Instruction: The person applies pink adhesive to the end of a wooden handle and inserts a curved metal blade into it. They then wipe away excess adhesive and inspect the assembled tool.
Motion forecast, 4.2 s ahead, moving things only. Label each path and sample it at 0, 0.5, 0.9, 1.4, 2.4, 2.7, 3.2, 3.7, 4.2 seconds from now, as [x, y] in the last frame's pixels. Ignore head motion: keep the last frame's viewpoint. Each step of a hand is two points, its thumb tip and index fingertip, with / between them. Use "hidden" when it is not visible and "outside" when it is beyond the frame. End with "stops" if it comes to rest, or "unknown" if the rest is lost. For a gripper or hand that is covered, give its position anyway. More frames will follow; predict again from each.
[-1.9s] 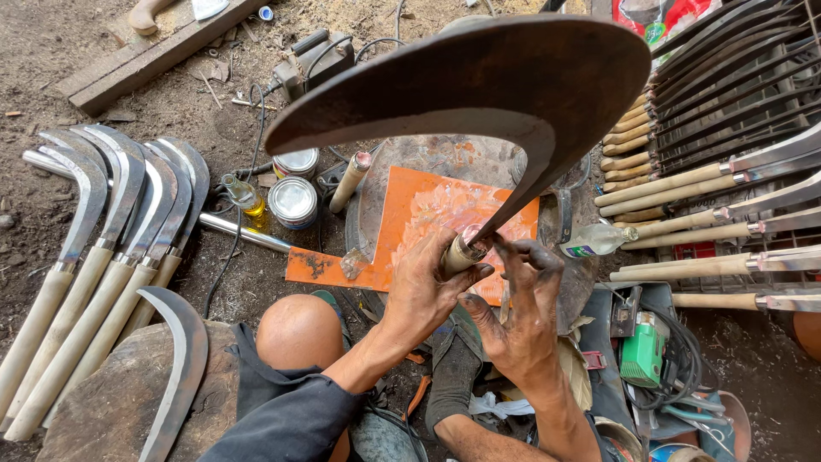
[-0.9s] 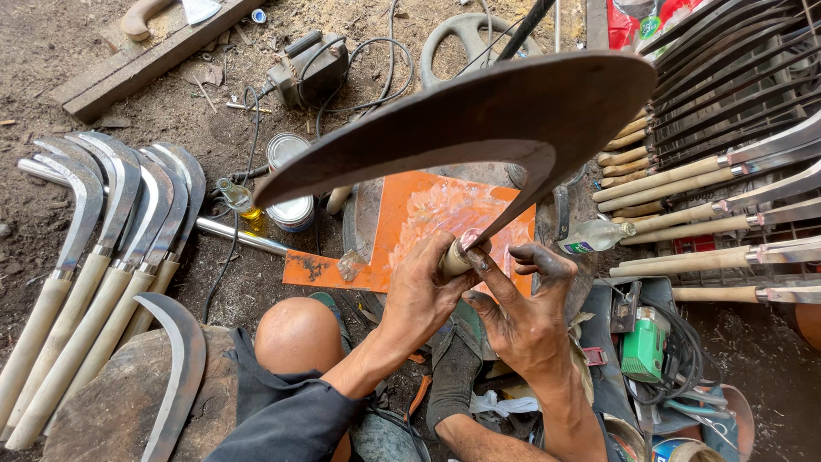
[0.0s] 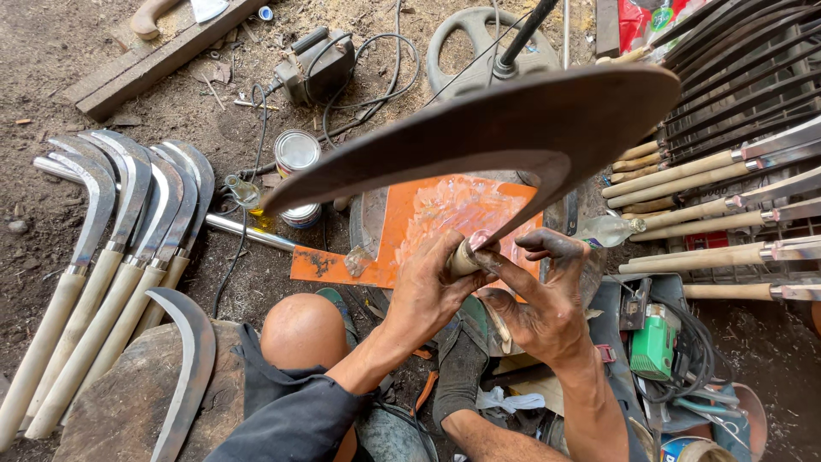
curved sickle with wooden handle: [499, 232] [497, 234] [497, 235] [494, 234] [475, 242] [436, 247] [453, 261] stops
left hand: [490, 274]/[476, 244] [488, 278]/[476, 248] [492, 282]/[479, 252] [487, 277]/[480, 249] [476, 276]/[464, 244] [463, 269]/[449, 265] [469, 288]/[467, 271] stops
right hand: [479, 299]/[488, 259] [483, 303]/[485, 263] [504, 304]/[502, 256] [495, 320]/[495, 261] [532, 300]/[559, 242] [467, 317]/[482, 253] [446, 325]/[460, 260] [458, 332]/[477, 268] [455, 333]/[470, 280]

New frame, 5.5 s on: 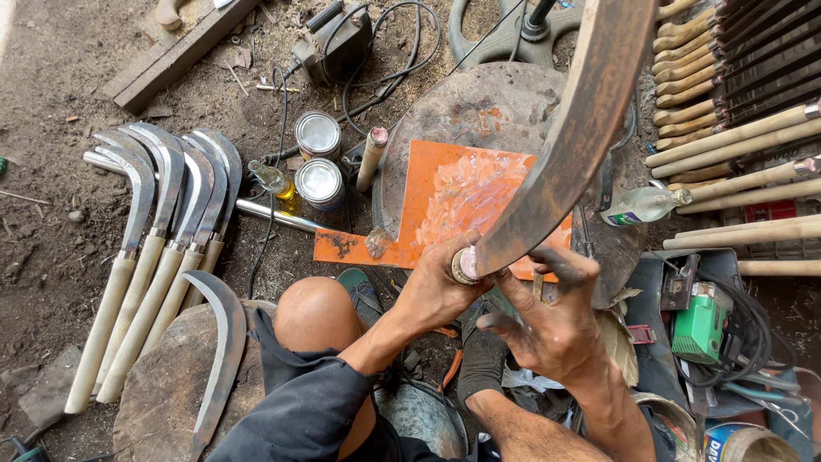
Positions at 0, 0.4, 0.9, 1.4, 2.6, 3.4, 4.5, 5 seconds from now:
curved sickle with wooden handle: [490, 252] [484, 243] [490, 243] [501, 244] [464, 100] [419, 83] [433, 87] [471, 179]
left hand: [498, 278]/[495, 256] [511, 267]/[505, 243] [510, 267]/[506, 246] [502, 278]/[502, 258] [456, 120]/[452, 110] [422, 94]/[436, 75] [454, 151]/[432, 110] [456, 232]/[468, 177]
right hand: [479, 324]/[496, 267] [495, 303]/[546, 218] [520, 288]/[560, 203] [512, 262]/[548, 156] [472, 300]/[459, 296] [430, 281]/[457, 230] [430, 294]/[455, 231] [475, 267]/[473, 204]

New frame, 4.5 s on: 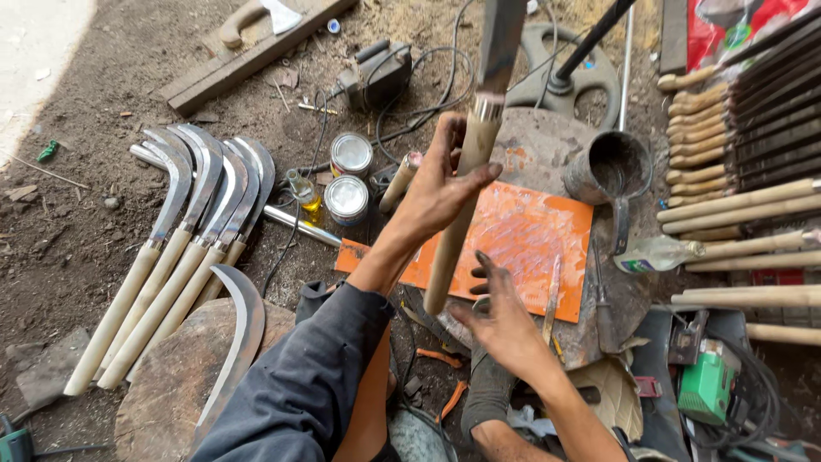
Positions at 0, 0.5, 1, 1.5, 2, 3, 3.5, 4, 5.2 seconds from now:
curved sickle with wooden handle: [488, 108] [515, 195] [526, 193] [512, 185] [519, 196] [530, 208] [545, 221] [538, 222] [495, 173]
thin spatula knife with pink-coated blade: [552, 302] [552, 302] [552, 302] [552, 302] [552, 302] [552, 302] [552, 302] [552, 302] [590, 279]
left hand: [498, 169]/[481, 130] [493, 244]/[513, 193] [527, 242]/[503, 201] [514, 234]/[494, 207] [515, 239]/[490, 219] [518, 250]/[499, 224] [533, 268]/[524, 243] [544, 274]/[532, 240] [521, 225]/[496, 199]
right hand: [452, 304]/[483, 247] [512, 278]/[522, 215] [539, 321]/[561, 246] [499, 289]/[519, 215] [503, 292]/[520, 217] [502, 289]/[516, 223] [529, 309]/[559, 246] [574, 323]/[623, 271] [582, 308]/[588, 294]

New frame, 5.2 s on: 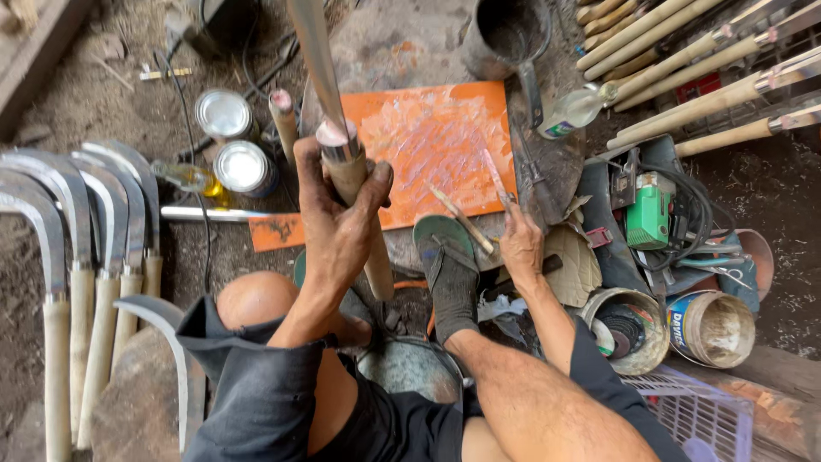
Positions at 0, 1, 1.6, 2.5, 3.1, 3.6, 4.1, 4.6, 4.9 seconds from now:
curved sickle with wooden handle: [333, 122] [326, 121] [374, 143] [367, 139] [377, 144] [402, 158] [408, 160] [415, 155] [416, 155]
thin spatula knife with pink-coated blade: [500, 189] [472, 186] [415, 194] [441, 195] [432, 262] stops
left hand: [385, 170]/[349, 151] [366, 175]/[336, 144] [395, 194]/[361, 159] [384, 190]/[347, 161] [397, 196]/[362, 164] [410, 206]/[385, 179] [417, 207]/[393, 180] [423, 208]/[394, 167] [426, 208]/[400, 167]
right hand: [509, 215]/[511, 200] [489, 214]/[483, 192] [489, 202]/[482, 181] [539, 209]/[524, 192] [461, 239]/[468, 186] [415, 261]/[409, 167] [416, 258]/[393, 176] [432, 258]/[404, 178] [430, 255]/[403, 177]

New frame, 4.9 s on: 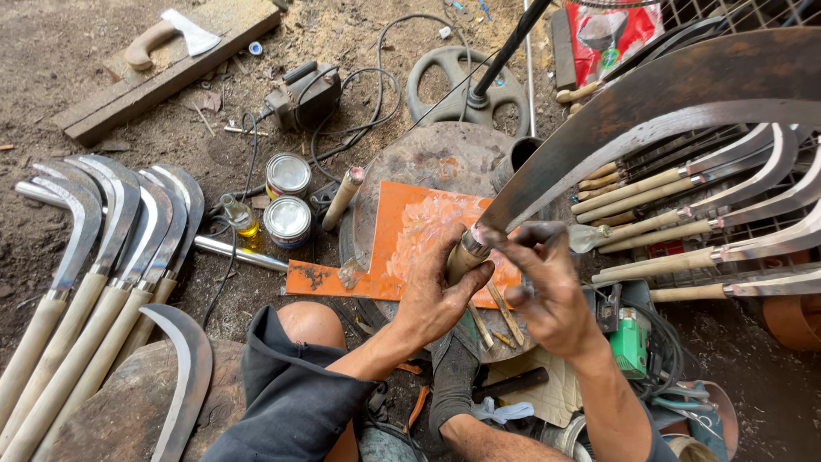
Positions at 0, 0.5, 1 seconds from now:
left hand: [488, 267]/[476, 230] [492, 263]/[483, 236] [494, 373]/[498, 310]
right hand: [506, 296]/[492, 235] [500, 289]/[499, 236] [510, 341]/[502, 313]

